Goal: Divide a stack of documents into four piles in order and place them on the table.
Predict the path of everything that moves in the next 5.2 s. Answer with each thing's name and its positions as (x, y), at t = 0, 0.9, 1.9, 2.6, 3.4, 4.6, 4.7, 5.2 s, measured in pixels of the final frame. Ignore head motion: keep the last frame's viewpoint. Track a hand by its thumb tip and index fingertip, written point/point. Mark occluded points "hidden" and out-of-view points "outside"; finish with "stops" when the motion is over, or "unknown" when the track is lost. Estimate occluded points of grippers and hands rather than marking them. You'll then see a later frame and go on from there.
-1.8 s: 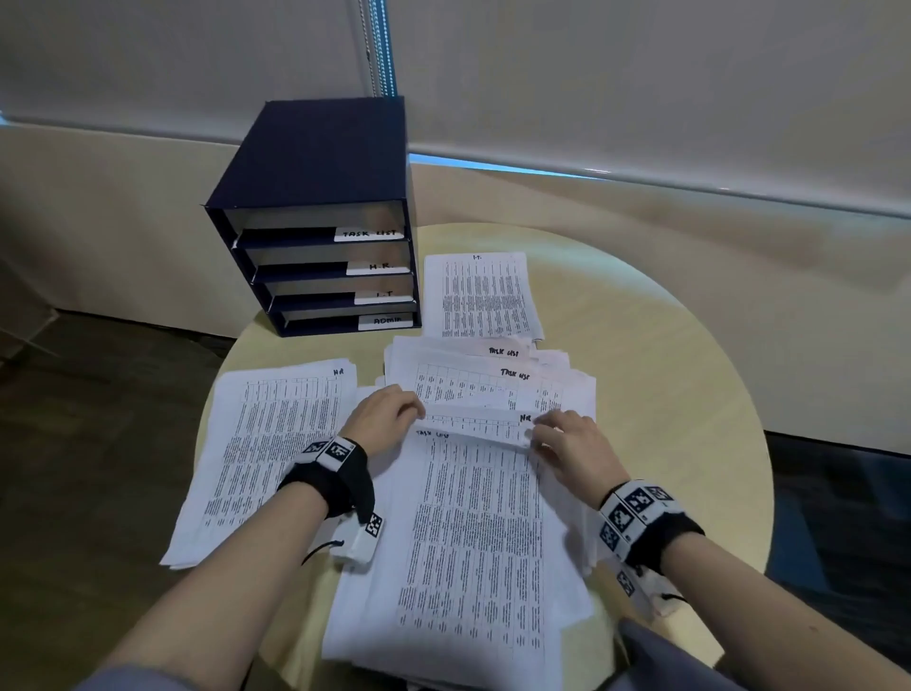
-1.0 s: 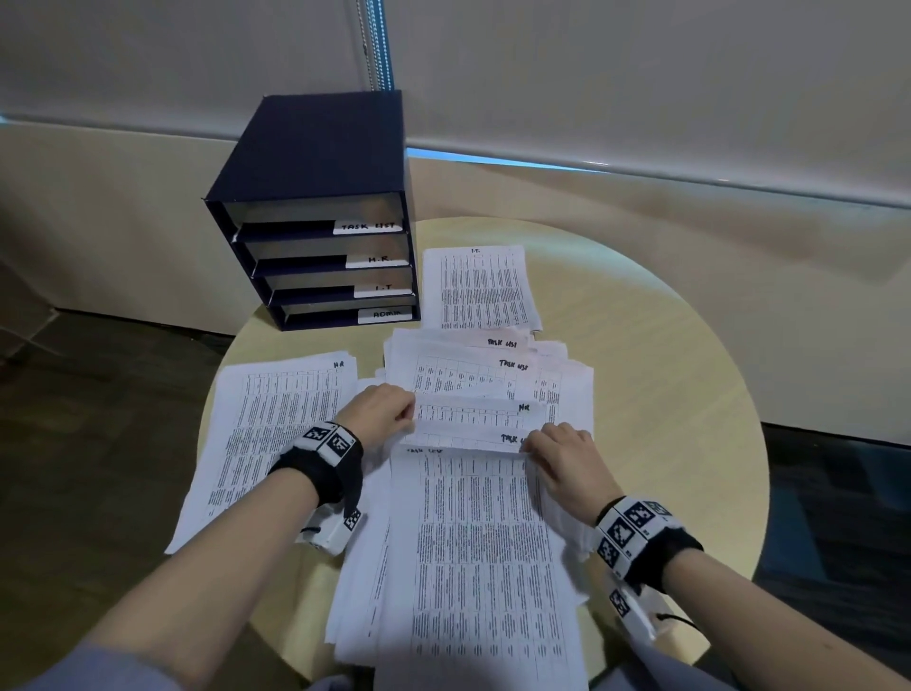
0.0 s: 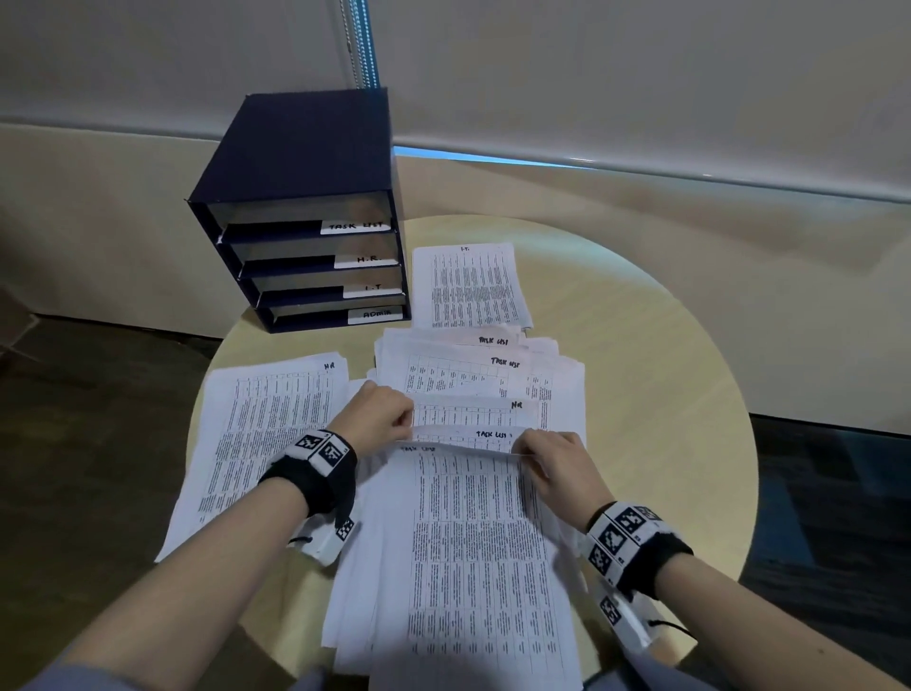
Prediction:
bundle of printed sheets marked Task List: (475, 556) (472, 559) (469, 563) (470, 561) (511, 524) (489, 475) (489, 477) (503, 504)
left hand: (410, 431)/(398, 433) (419, 444)/(416, 452) (418, 431)/(422, 427) (425, 449)/(404, 446) (438, 363)/(444, 347) (399, 367)/(398, 356) (400, 374)/(395, 348) (365, 275)/(372, 265)
right hand: (521, 456)/(516, 457) (516, 470)/(508, 466) (517, 464)/(512, 469) (519, 469)/(512, 465) (541, 424)/(533, 423) (499, 400)/(505, 385) (495, 406)/(500, 400) (532, 421)/(532, 412)

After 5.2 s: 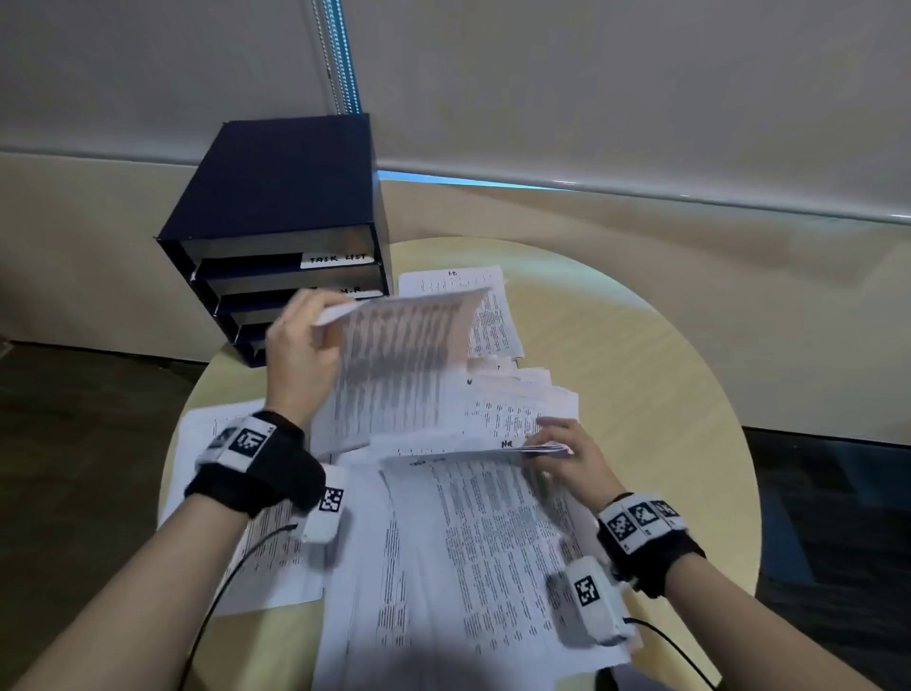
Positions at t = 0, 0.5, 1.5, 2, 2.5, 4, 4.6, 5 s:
bundle of printed sheets marked Task List: (498, 556) (526, 583) (485, 573) (478, 570) (484, 575) (497, 341) (460, 370) (506, 351)
left hand: (346, 319)/(352, 308) (346, 393)/(343, 376) (382, 439)/(372, 446) (392, 451)/(391, 453) (377, 454)/(377, 448) (405, 340)/(403, 304) (408, 418)/(391, 397) (424, 417)/(420, 394)
right hand: (526, 463)/(526, 454) (577, 464)/(582, 463) (523, 480)/(517, 469) (494, 472)/(497, 462) (499, 477)/(504, 449) (578, 322)/(598, 304) (510, 409)/(513, 396) (580, 410)/(575, 395)

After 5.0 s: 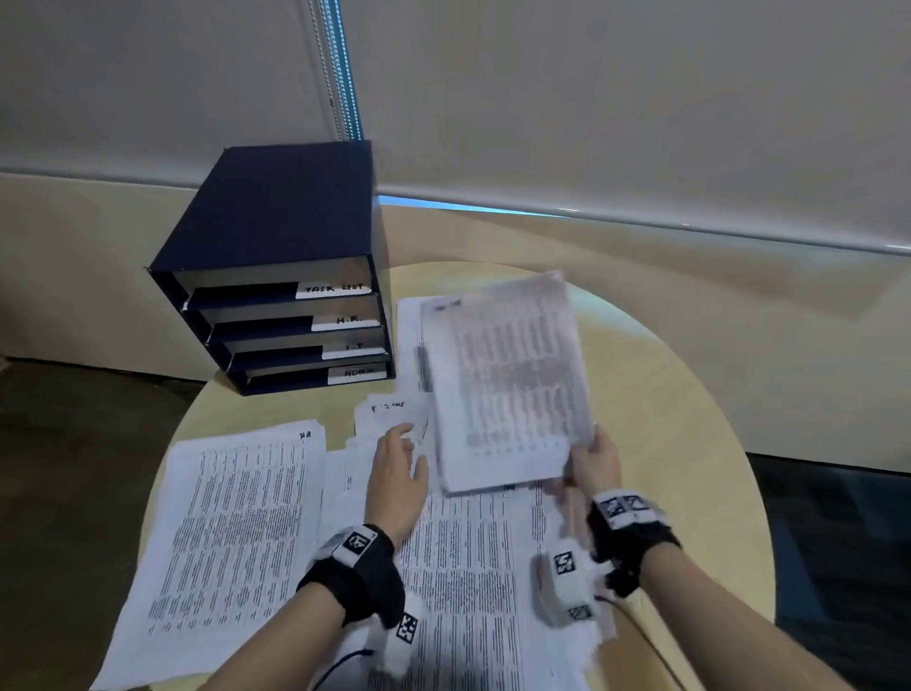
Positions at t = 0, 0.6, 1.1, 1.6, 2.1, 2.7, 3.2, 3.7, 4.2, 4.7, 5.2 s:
bundle of printed sheets marked Task List: (505, 385) (585, 347) (574, 355) stops
bundle of printed sheets marked HR: (467, 591) (467, 591) (449, 596) (455, 610) (461, 641) (458, 654) (460, 652) (457, 655) (455, 660) (481, 646) (495, 649)
left hand: (420, 454)/(415, 429) (431, 509)/(432, 487) (423, 497)/(409, 501) (413, 516)/(385, 522) (363, 514)/(367, 509) (362, 527)/(367, 535) (369, 510)/(373, 489) (374, 536)/(390, 491) (370, 547)/(382, 532) (427, 524)/(427, 521) (452, 467)/(453, 457)
right hand: (582, 447)/(577, 431) (634, 398)/(650, 373) (522, 497)/(520, 485) (506, 500)/(508, 516) (535, 528)/(527, 533) (510, 541)/(506, 542) (519, 543)/(511, 522) (521, 560)/(504, 558) (507, 545)/(496, 547) (527, 532)/(520, 532) (544, 535)/(538, 534)

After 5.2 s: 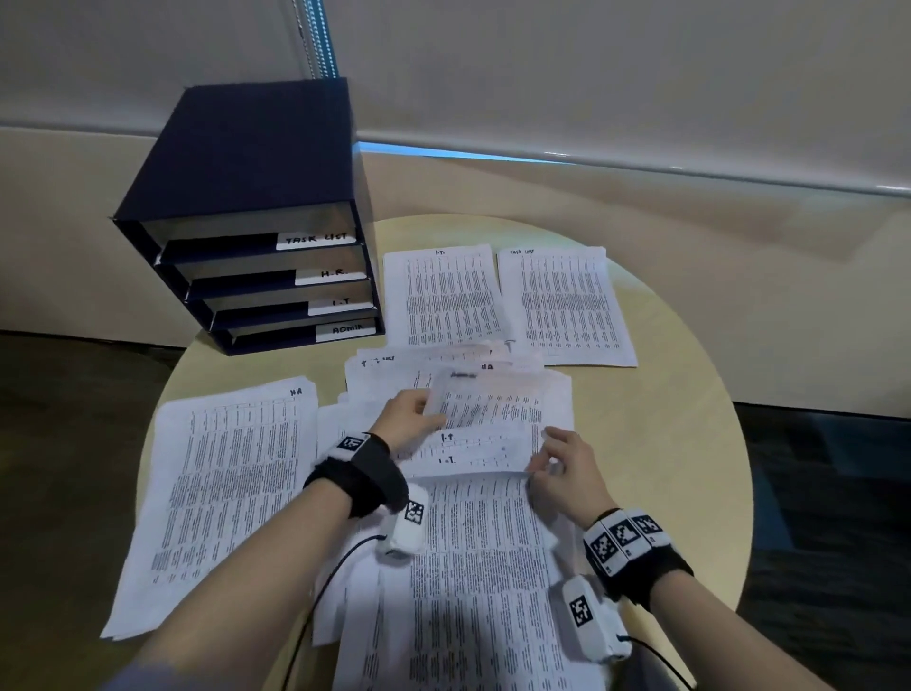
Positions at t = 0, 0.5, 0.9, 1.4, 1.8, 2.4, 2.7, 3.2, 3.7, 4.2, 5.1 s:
bundle of printed sheets marked HR: (491, 584) (461, 594) (467, 582) (508, 537) (503, 530) (501, 560) (499, 568) (550, 567) (499, 559) (491, 555) (474, 551)
left hand: (445, 417)/(445, 407) (386, 471)/(383, 481) (416, 395)/(400, 371) (442, 417)/(451, 416) (455, 412)/(437, 418) (445, 358)/(456, 363) (390, 313)/(420, 306) (345, 357)/(360, 360) (411, 438)/(409, 406) (416, 428)/(403, 425) (418, 434)/(406, 429)
right hand: (537, 477)/(531, 476) (505, 472)/(503, 474) (506, 477)/(494, 476) (533, 426)/(527, 427) (525, 414)/(517, 415) (524, 447)/(521, 451) (531, 456)/(529, 457) (596, 431)/(602, 423) (520, 451)/(511, 446) (510, 442)/(505, 438) (491, 436)/(495, 432)

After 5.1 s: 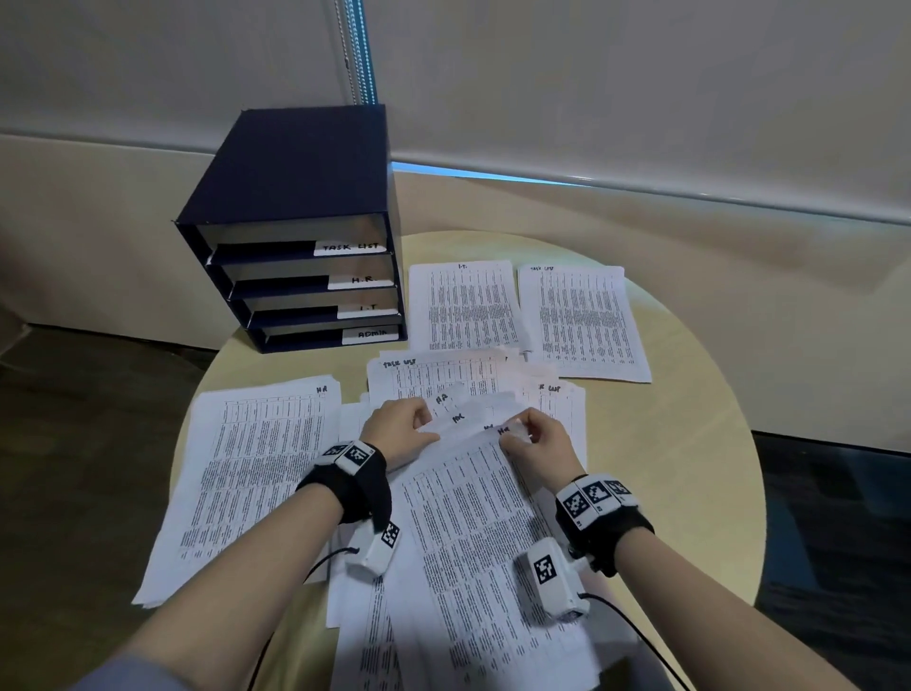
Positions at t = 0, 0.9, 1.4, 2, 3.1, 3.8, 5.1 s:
bundle of printed sheets marked HR: (484, 549) (479, 548) (483, 545) (478, 546) (486, 546) (477, 523) (477, 348)
left hand: (435, 434)/(424, 428) (440, 428)/(439, 430) (432, 429)/(419, 431) (440, 418)/(436, 417) (438, 423)/(425, 434) (468, 397)/(468, 401) (445, 381)/(416, 367)
right hand: (505, 439)/(509, 434) (492, 446)/(504, 440) (500, 437)/(507, 424) (493, 443)/(503, 433) (500, 437)/(505, 420) (499, 418)/(506, 412) (512, 365)/(516, 360)

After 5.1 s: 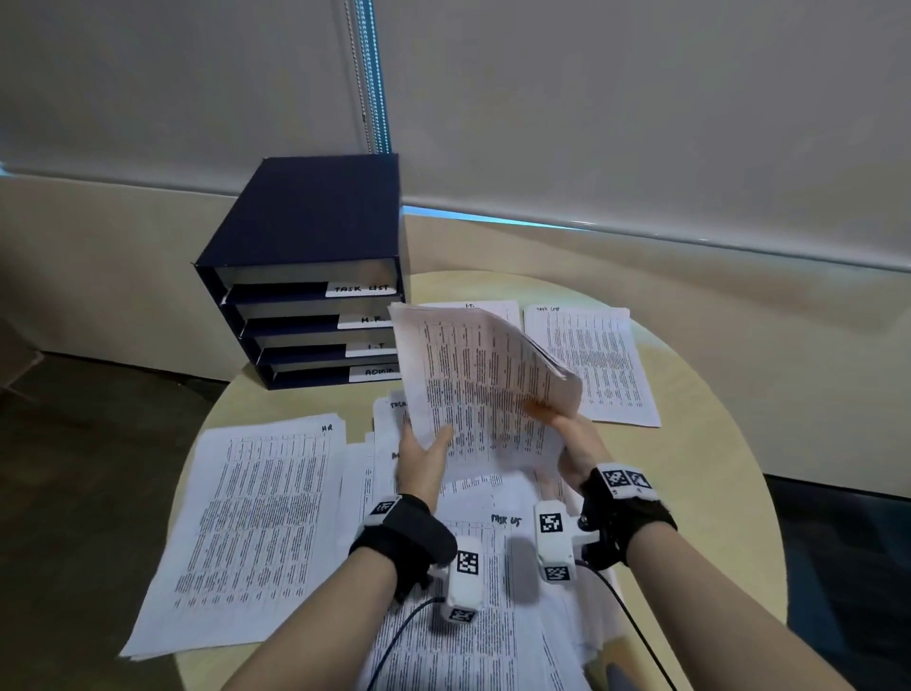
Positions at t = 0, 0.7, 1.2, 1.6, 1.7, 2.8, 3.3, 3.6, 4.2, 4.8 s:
bundle of printed sheets marked HR: (484, 392) (265, 503) (245, 529) stops
bundle of printed sheets marked Task List: (477, 606) (477, 606) (416, 682) (433, 680) (435, 679) outside outside outside outside outside
left hand: (451, 424)/(422, 408) (195, 543)/(202, 525) (344, 472)/(348, 448) (452, 517)/(443, 503) (451, 526)/(444, 501) (449, 514)/(436, 514) (426, 504)/(428, 508) (437, 530)/(424, 522) (378, 497)/(390, 509) (394, 515)/(390, 514)
right hand: (519, 410)/(523, 404) (529, 531)/(525, 519) (510, 500)/(512, 508) (513, 495)/(514, 496) (512, 496)/(513, 494) (524, 541)/(538, 546) (517, 571)/(520, 580) (529, 540)/(527, 534) (533, 568)/(526, 573) (533, 550)/(525, 549)

